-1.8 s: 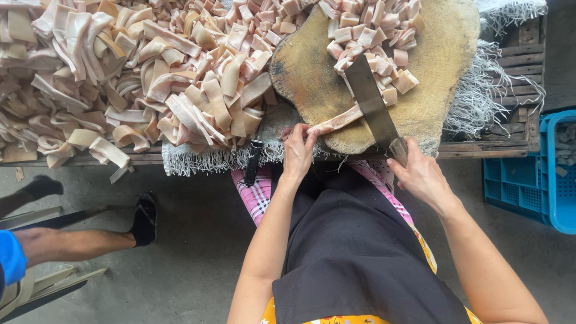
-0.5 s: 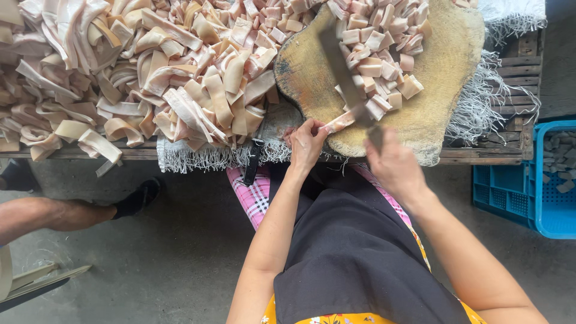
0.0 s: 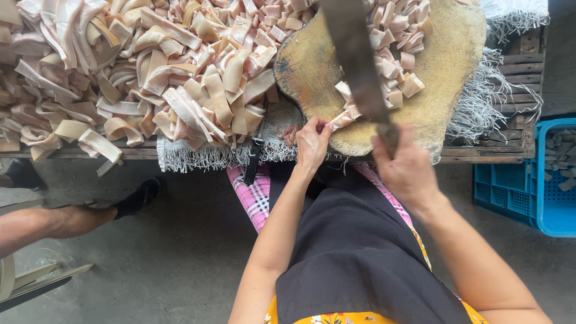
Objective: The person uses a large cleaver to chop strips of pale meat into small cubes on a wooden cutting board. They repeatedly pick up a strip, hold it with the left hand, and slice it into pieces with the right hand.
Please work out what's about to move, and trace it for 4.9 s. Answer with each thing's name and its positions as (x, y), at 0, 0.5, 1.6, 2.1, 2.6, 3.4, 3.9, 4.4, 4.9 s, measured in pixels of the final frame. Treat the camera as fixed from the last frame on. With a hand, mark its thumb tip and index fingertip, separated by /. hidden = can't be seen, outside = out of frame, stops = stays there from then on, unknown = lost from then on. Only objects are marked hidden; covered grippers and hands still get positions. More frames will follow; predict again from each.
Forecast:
large cleaver: (360, 67) (364, 80) (375, 96) (374, 99) (353, 106) (360, 97) (350, 98) (377, 62) (388, 57)
pair of pale meat strips: hidden hidden (306, 88) (332, 125) (327, 132) (319, 127) (331, 123) (341, 119) (338, 118)
left hand: (331, 124)/(327, 124) (325, 128)/(318, 106) (291, 88)/(299, 87) (309, 132)/(308, 130) (309, 137)/(306, 131) (301, 133)/(300, 127) (316, 126)/(314, 120) (324, 124)/(322, 117) (324, 118)/(322, 107)
right hand: (376, 142)/(391, 129) (383, 146)/(396, 135) (395, 142)/(409, 136) (392, 145)/(406, 133) (374, 152)/(390, 145) (384, 144)/(399, 138) (368, 145)/(385, 136) (386, 133)/(403, 125) (400, 123)/(415, 116)

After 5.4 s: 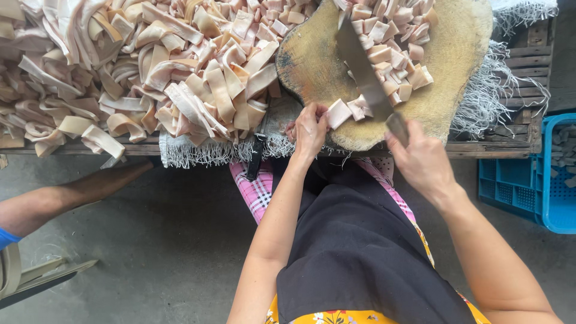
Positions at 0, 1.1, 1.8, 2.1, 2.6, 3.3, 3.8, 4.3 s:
large cleaver: (367, 74) (373, 99) (345, 99) (376, 64) (379, 96) (376, 89) (379, 90) (351, 72)
pair of pale meat strips: (337, 113) (354, 113) (346, 117) (347, 112) hidden hidden hidden hidden
pale meat strip: (260, 79) (260, 79) (260, 79) (260, 79) (264, 79) (347, 111) (344, 115) (337, 120)
left hand: (325, 114)/(323, 111) (352, 122)/(343, 111) (347, 124)/(339, 112) (333, 120)/(326, 105) (253, 90)/(249, 74) (325, 88)/(312, 69) (324, 125)/(317, 120) (311, 133)/(308, 129)
right hand: (387, 135)/(403, 126) (396, 147)/(410, 137) (371, 146)/(385, 138) (394, 135)/(408, 129) (401, 145)/(418, 139) (396, 139)/(414, 137) (403, 144)/(417, 131) (374, 139)/(391, 126)

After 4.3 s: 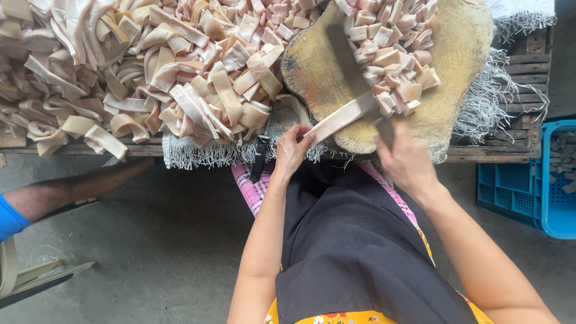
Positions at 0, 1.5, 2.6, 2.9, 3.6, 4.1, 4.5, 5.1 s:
large cleaver: (354, 72) (372, 72) (343, 92) (417, 54) (427, 92) (378, 55) (414, 71) (402, 144)
heap of meat cubes: (394, 50) (394, 50) (394, 50) (394, 50) (380, 73) (337, 21) stops
left hand: (313, 133)/(310, 129) (331, 118)/(330, 115) (336, 116)/(331, 106) (360, 122)/(349, 103) (377, 120)/(390, 97) (298, 28)/(295, 4) (305, 36)/outside (287, 19)/outside
right hand: (377, 139)/(393, 125) (393, 126)/(407, 120) (370, 141)/(385, 132) (415, 122)/(427, 122) (405, 157)/(421, 157) (370, 133)/(377, 130) (411, 158)/(423, 157) (407, 205)/(421, 201)

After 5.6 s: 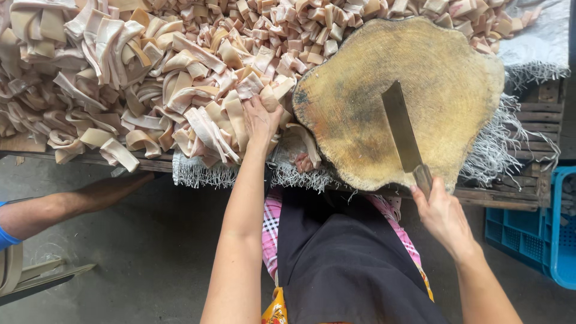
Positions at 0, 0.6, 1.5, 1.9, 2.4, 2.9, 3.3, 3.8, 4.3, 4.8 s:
large cleaver: (402, 131) (383, 93) (353, 100) (386, 58) (379, 61) (367, 66) (349, 103) (342, 102) (341, 100) (378, 101)
flat pale meat strip: (272, 103) (277, 101) (333, 130) (339, 127) (340, 126) (343, 125) (341, 128) (342, 126) hidden hidden
curved pale meat strip: (307, 140) (307, 140) (307, 140) (307, 140) (307, 140) (307, 140) (307, 140) (307, 140) (307, 140) (284, 119)
left hand: (281, 106)/(257, 94) (280, 96)/(280, 88) (315, 134)/(310, 128) (321, 134)/(317, 130) (328, 130)/(324, 126) (333, 126)/(329, 121) (333, 125)/(330, 120) (336, 124)/(330, 116) (278, 121)/(273, 115) (309, 143)/(293, 117)
right hand: (412, 183)/(431, 176) (399, 146)/(415, 145) (372, 150)/(387, 143) (393, 134)/(404, 134) (394, 132)/(409, 126) (389, 137)/(403, 132) (374, 153)/(386, 147) (366, 152)/(381, 148) (370, 161)/(379, 152) (395, 152)/(410, 153)

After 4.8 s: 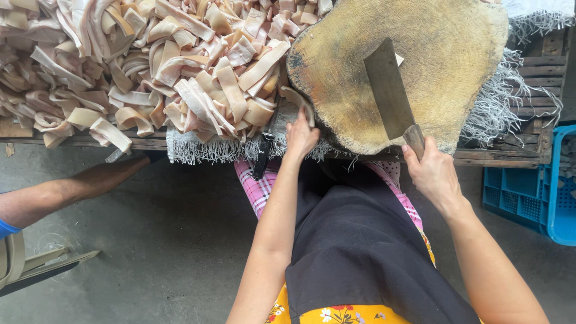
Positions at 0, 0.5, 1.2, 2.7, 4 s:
large cleaver: (391, 92) (391, 89) (392, 89) (379, 50) (362, 64)
curved pale meat strip: (301, 103) (289, 92) (348, 103) (346, 113) (344, 119)
left hand: (314, 133)/(299, 106) (287, 93)/(283, 86) (321, 119)/(315, 117) (324, 114)/(324, 109) (328, 113)/(328, 112)
right hand: (405, 146)/(420, 148) (403, 144)/(419, 144) (402, 149)/(415, 145) (397, 127)/(410, 121) (376, 144)/(391, 136)

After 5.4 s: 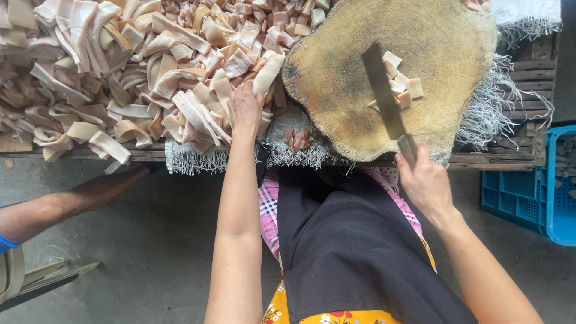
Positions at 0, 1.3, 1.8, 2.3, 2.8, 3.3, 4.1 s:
large cleaver: (385, 95) (434, 91) (400, 85) (372, 77) (386, 89) (369, 110) (395, 96)
straight pale meat strip: (267, 74) (328, 104) (328, 104) (328, 104) (333, 105) (337, 111) (340, 108)
short pale meat piece: hidden (380, 108) (378, 124) (373, 128) (371, 129) hidden hidden
left hand: (260, 94)/(250, 83) (372, 110)/(373, 87) (364, 121)/(359, 119) (361, 126)/(355, 115) (331, 133)/(320, 133) (347, 141)/(335, 140) (350, 131)/(337, 117)
right hand: (399, 155)/(413, 149) (424, 158)/(430, 164) (413, 162)/(427, 156) (386, 129)/(400, 127) (397, 158)/(406, 155) (385, 165)/(397, 158) (406, 152)/(424, 148)

